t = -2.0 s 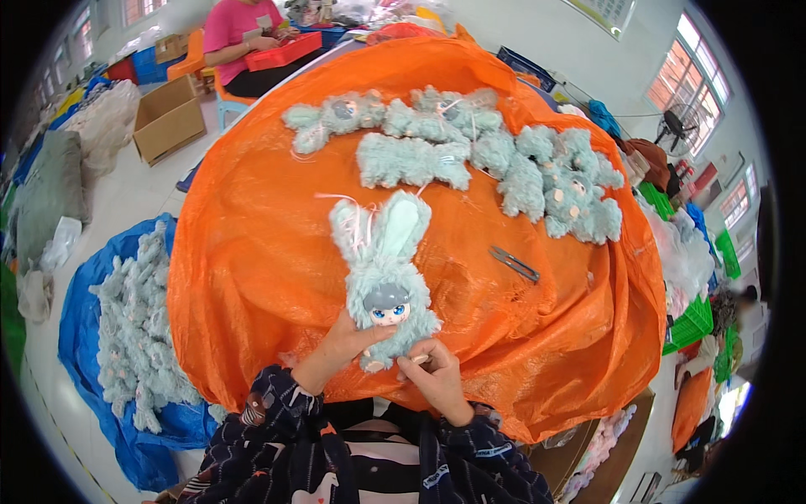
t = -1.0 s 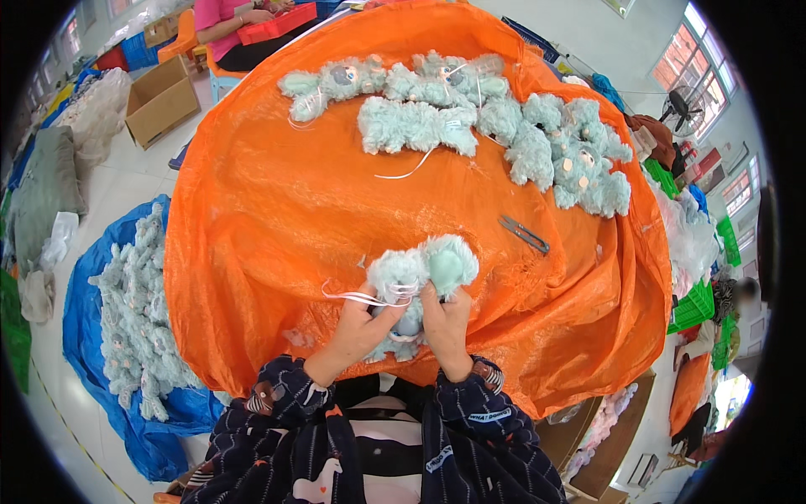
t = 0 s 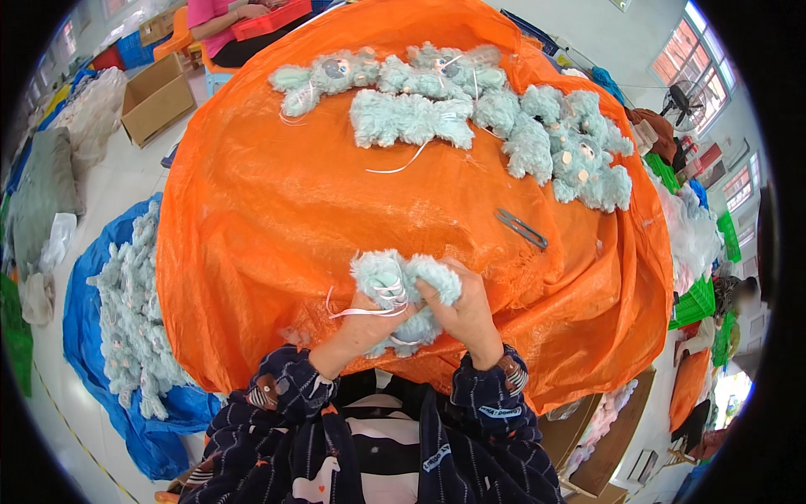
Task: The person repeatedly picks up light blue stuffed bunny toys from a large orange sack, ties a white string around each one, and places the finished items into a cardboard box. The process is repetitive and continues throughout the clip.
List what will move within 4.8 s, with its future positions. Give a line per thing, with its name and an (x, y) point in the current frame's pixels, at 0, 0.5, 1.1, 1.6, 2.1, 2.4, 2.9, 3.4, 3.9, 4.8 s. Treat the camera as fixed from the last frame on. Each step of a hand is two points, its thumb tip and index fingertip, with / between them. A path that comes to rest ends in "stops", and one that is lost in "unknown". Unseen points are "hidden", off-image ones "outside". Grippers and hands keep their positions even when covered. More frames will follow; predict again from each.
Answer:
light blue plush bunny: (403, 302) (388, 299) (382, 299) (377, 273) (379, 262) (363, 255) (355, 254) (356, 255) (330, 254) (320, 273)
left hand: (422, 301)/(413, 272) (378, 286)/(379, 276) (358, 285)/(360, 267) (392, 342)/(397, 303) (389, 316)/(393, 296) (380, 303)/(382, 280) (369, 297)/(373, 283) (349, 283)/(361, 271) (335, 268)/(334, 239) (323, 280)/(329, 259)
right hand: (416, 285)/(417, 273) (382, 343)/(399, 288) (377, 336)/(399, 285) (380, 330)/(413, 265) (421, 308)/(418, 297) (438, 300)/(431, 282) (410, 307)/(410, 312) (381, 332)/(389, 329) (367, 338)/(356, 328) (355, 342)/(371, 311)

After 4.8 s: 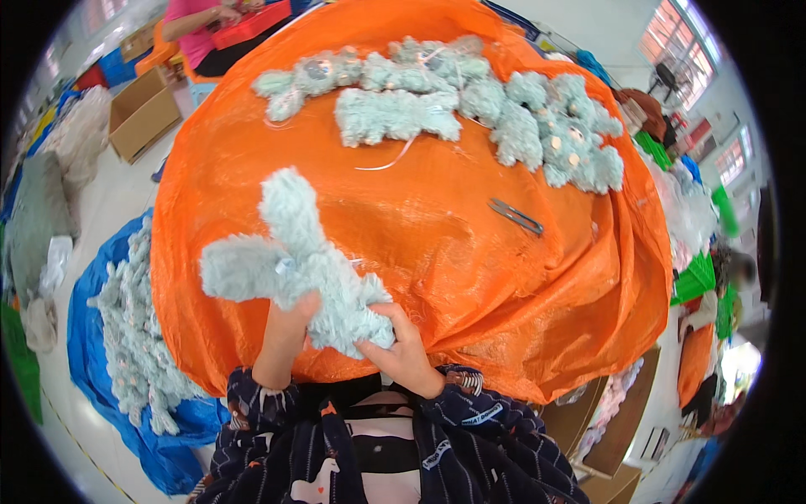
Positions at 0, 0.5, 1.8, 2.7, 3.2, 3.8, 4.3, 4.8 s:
dark metal thread snips: (516, 217) (516, 217) (516, 217) (562, 200) (589, 209) (585, 195) (592, 197) (593, 193)
large orange woven sack: (409, 202) (409, 202) (409, 202) (409, 202) (409, 202) (466, 225) (482, 226) (491, 224)
left hand: (318, 284)/(323, 262) (323, 307)/(313, 274) (197, 198)/(163, 174) (224, 249)/(216, 236) (202, 251)/(194, 227) (294, 283)/(299, 264) (266, 178)/(269, 161) unknown
right hand: (355, 343)/(369, 311) (353, 339)/(367, 316) (491, 270)/(495, 263) (556, 219)/(560, 210) (583, 229)/(584, 218) (578, 213)/(580, 208) (582, 210)/(584, 209) (580, 205)/(583, 204)

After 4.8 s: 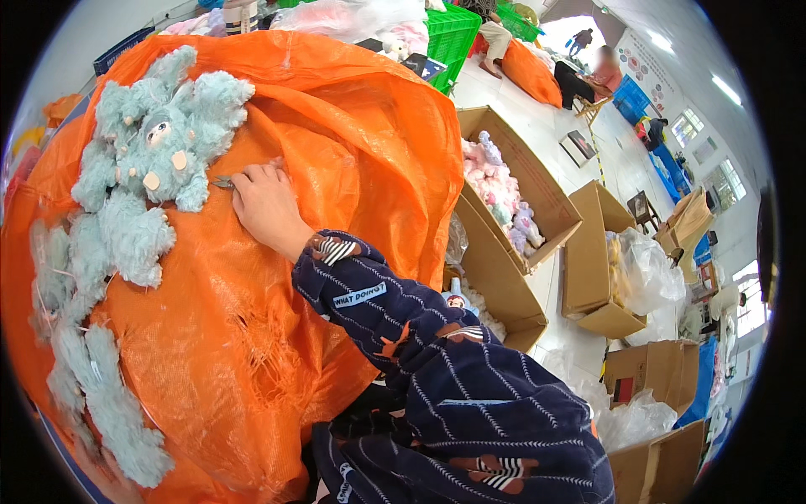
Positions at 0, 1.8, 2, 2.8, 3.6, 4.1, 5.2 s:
light blue plush bunny: (71, 409) (150, 456) (168, 462) (179, 441) (213, 463) (209, 441) (218, 437)
light blue plush bunny: (113, 406) (112, 393) (107, 377) (114, 392) stops
dark metal thread snips: (225, 183) (192, 241) stops
large orange woven sack: (224, 283) (157, 357) stops
right hand: (239, 191)/(241, 184) (170, 417)/(132, 396) (149, 382)/(118, 343) (209, 442)/(193, 412) (200, 459)/(194, 449) (205, 453)/(196, 444) (198, 466)/(185, 452)

